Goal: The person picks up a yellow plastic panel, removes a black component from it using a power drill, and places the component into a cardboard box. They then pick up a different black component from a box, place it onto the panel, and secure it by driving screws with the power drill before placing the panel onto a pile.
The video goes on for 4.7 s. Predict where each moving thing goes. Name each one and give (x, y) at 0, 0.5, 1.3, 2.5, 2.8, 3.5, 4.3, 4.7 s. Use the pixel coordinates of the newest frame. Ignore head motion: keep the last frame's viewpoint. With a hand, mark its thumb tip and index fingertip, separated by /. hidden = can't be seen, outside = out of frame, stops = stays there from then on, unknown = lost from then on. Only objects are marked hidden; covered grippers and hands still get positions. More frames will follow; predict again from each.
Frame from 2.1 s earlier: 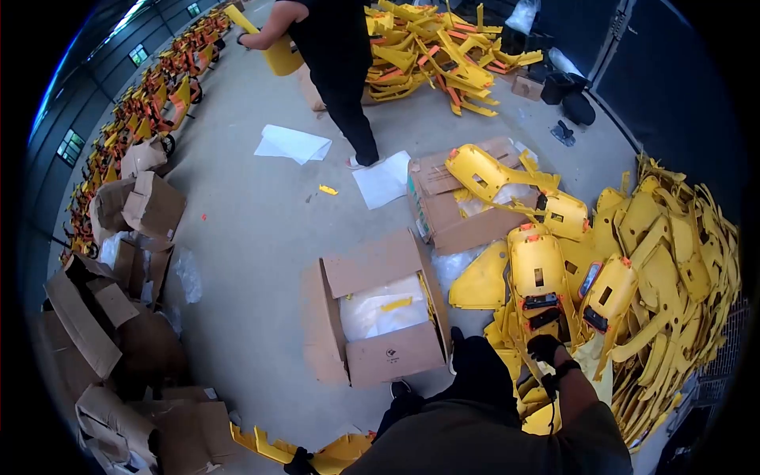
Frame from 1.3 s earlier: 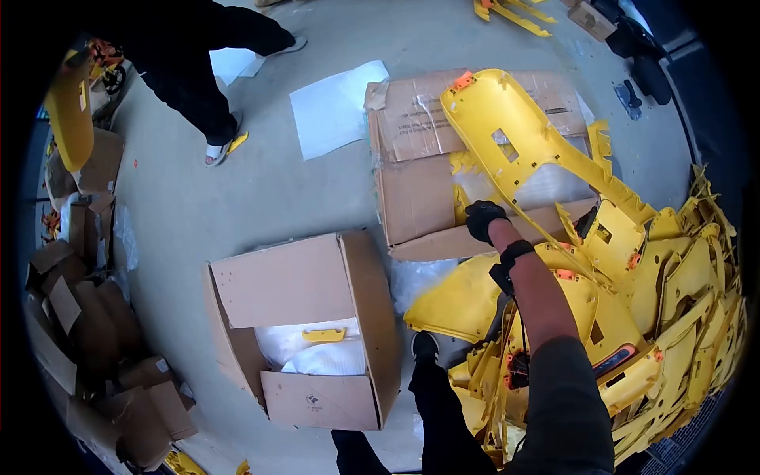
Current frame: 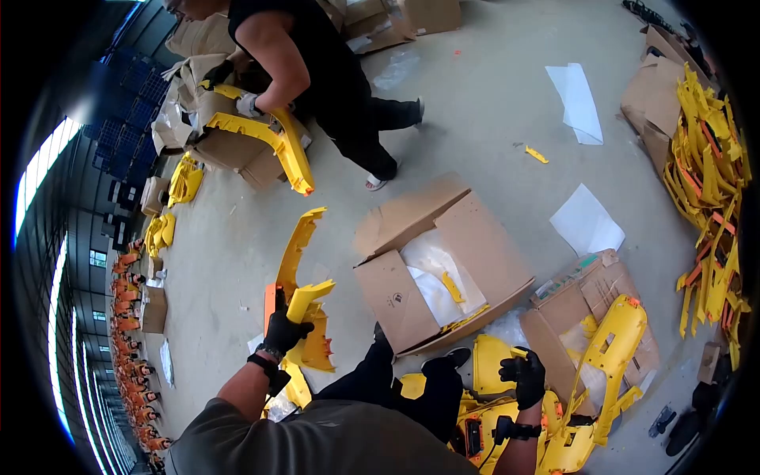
yellow plastic panel with black and orange light fitted: (304, 332) (299, 302) (227, 324) (213, 342) (207, 345) (219, 339) (231, 351) (220, 341)
small yellow plastic trim piece: (518, 354) (78, 291) (69, 312) (89, 311) (101, 312) (95, 310) (104, 311) (136, 303)
left hand: (312, 326)/(305, 311) (287, 281)/(302, 265) (207, 257)/(230, 264) (198, 303)/(220, 292) (193, 315)/(215, 301) (204, 285)/(225, 276) (208, 301)/(228, 281) (188, 299)/(218, 277)
right hand: (519, 357)/(515, 352) (299, 323)/(315, 316) (202, 288)/(226, 297) (202, 285)/(219, 273) (170, 280)/(189, 255) (225, 323)/(249, 288) (231, 318)/(248, 300) (218, 335)/(235, 304)

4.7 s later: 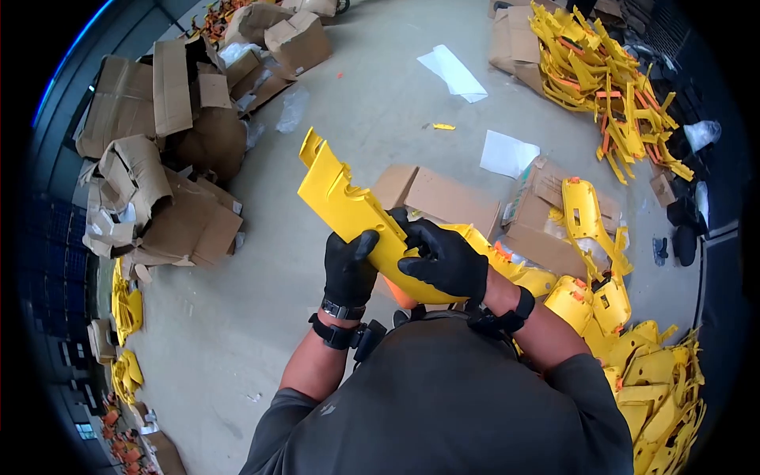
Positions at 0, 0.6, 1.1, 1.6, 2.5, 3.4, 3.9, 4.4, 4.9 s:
yellow plastic panel with black and orange light fitted: (410, 271) (462, 227) (459, 213) (450, 196) (419, 224) (369, 237) (334, 259) (255, 196) (310, 135)
small yellow plastic trim piece: (366, 211) (355, 234) (358, 227) (378, 231) (373, 245) (318, 239) (300, 273) (197, 246) hidden
left hand: (371, 232)/(381, 206) (373, 261)/(374, 228) (368, 246)/(367, 218) (350, 245)/(346, 222) (358, 243)/(352, 228) (296, 241)/(306, 223) (300, 293)/(300, 267) (188, 250)/(199, 238) (170, 177)/(180, 165)
right hand: (404, 267)/(397, 234) (392, 268)/(381, 244) (398, 258)/(397, 249) (403, 246)/(395, 218) (437, 254)/(426, 219) (379, 297)/(385, 288) (412, 321)/(405, 329) (301, 243)/(303, 250) (317, 167)/(329, 157)

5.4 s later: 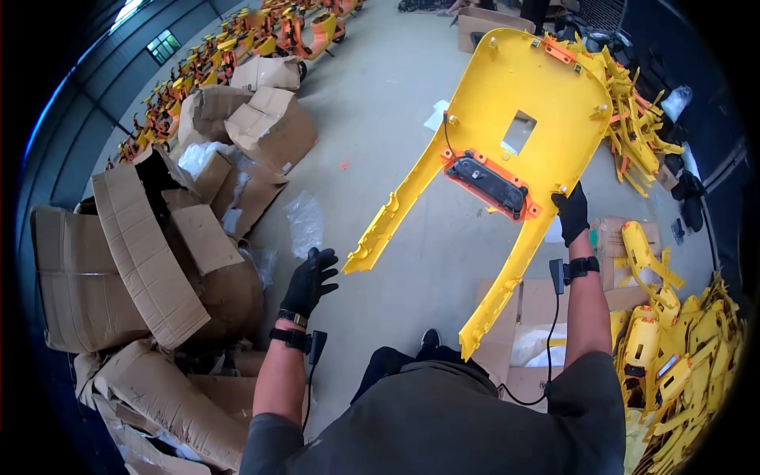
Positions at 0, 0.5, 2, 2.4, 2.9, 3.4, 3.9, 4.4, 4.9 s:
yellow plastic panel with black and orange light fitted: (517, 137) (512, 108) (532, 28) (572, 5) (589, 35) (591, 49) stops
left hand: (315, 249)/(332, 252) (406, 182)/(413, 175) (509, 33)/(514, 43) (555, 14)/(558, 19) (574, 27)/(573, 35) (581, 43)/(577, 48) (578, 55)/(573, 59) (577, 82)/(570, 82) (631, 174)/(627, 170)
right hand: (554, 196)/(560, 175) (555, 140)/(561, 124) (574, 182)/(569, 184) (587, 180)/(583, 182) (588, 156)/(587, 160) (529, 109)/(526, 112) (544, 121)/(541, 124) (593, 180)/(589, 187) (587, 207)/(584, 213)

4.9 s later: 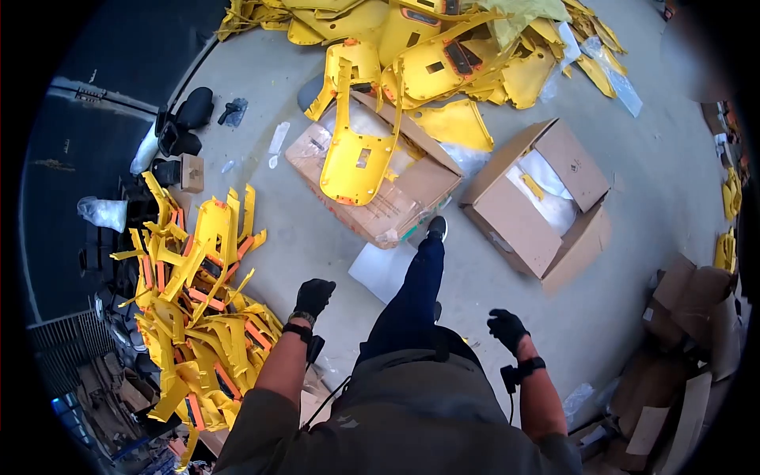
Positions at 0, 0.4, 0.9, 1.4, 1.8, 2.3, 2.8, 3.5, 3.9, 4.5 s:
yellow plastic panel with orange clip: (356, 164) (359, 155) (357, 157) (393, 209) (335, 164) (189, 218) (149, 234) (152, 205) (160, 187) (153, 153)
left hand: (334, 285)/(331, 293) (393, 188)/(379, 180) (376, 171)/(371, 171) (439, 274)/(430, 267) (247, 248)/(237, 239) (171, 253)/(176, 249) (136, 256)/(139, 256) (149, 220)/(151, 222) (158, 202)/(162, 200) (151, 165)/(154, 166)
right hand: (490, 324)/(490, 316) (532, 321)/(528, 323) (497, 244)/(494, 243) (433, 237)/(431, 228) (383, 185)/(375, 174) (166, 195)/(170, 189) (275, 125)/(284, 128) (175, 67)/(177, 66) (177, 65)/(180, 66) (185, 56)/(187, 58)

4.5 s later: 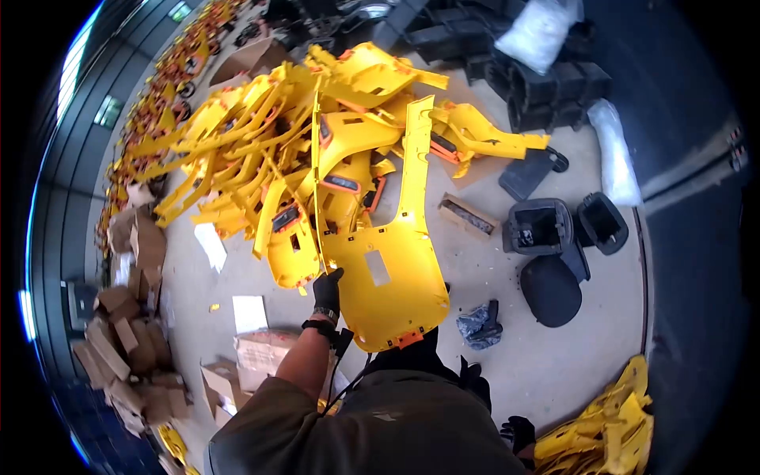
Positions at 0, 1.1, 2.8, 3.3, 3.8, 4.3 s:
yellow plastic panel with orange clip: (382, 273) (253, 423) (131, 230) (142, 195) (155, 145) (170, 112)
left hand: (338, 273)/(340, 273) (260, 450)/(262, 446) (122, 243)/(127, 240) (136, 198)/(139, 197) (145, 153)/(148, 152) (161, 112)/(162, 115)
right hand: (513, 421)/(511, 417) (344, 325)/(344, 323) (173, 243)/(176, 243) (170, 145)/(171, 146) (179, 102)/(180, 102) (222, 79)/(224, 79)

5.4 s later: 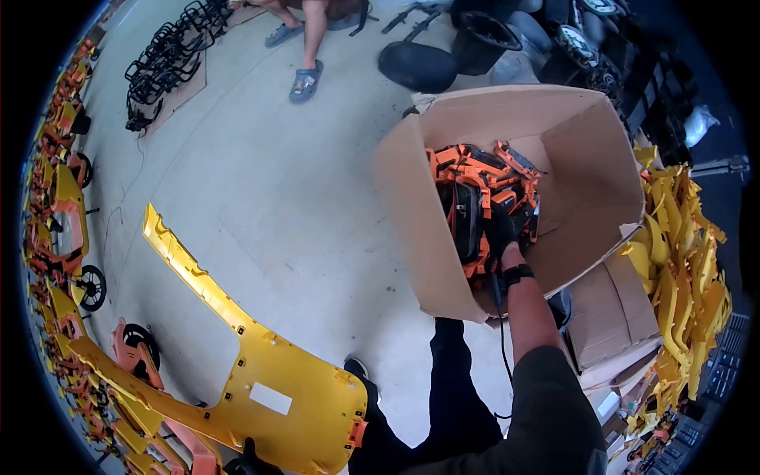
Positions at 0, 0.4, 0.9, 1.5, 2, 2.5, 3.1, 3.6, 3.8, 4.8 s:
yellow plastic panel with orange clip: (279, 399) (251, 394) outside outside outside outside hidden outside outside outside
black light component with orange frame: (468, 223) (513, 407) outside outside outside hidden hidden outside outside outside
left hand: (255, 452)/(257, 446) (216, 436)/(213, 416) outside outside outside outside outside outside outside outside
right hand: (481, 215)/(484, 202) (526, 414)/(529, 389) outside outside outside unknown

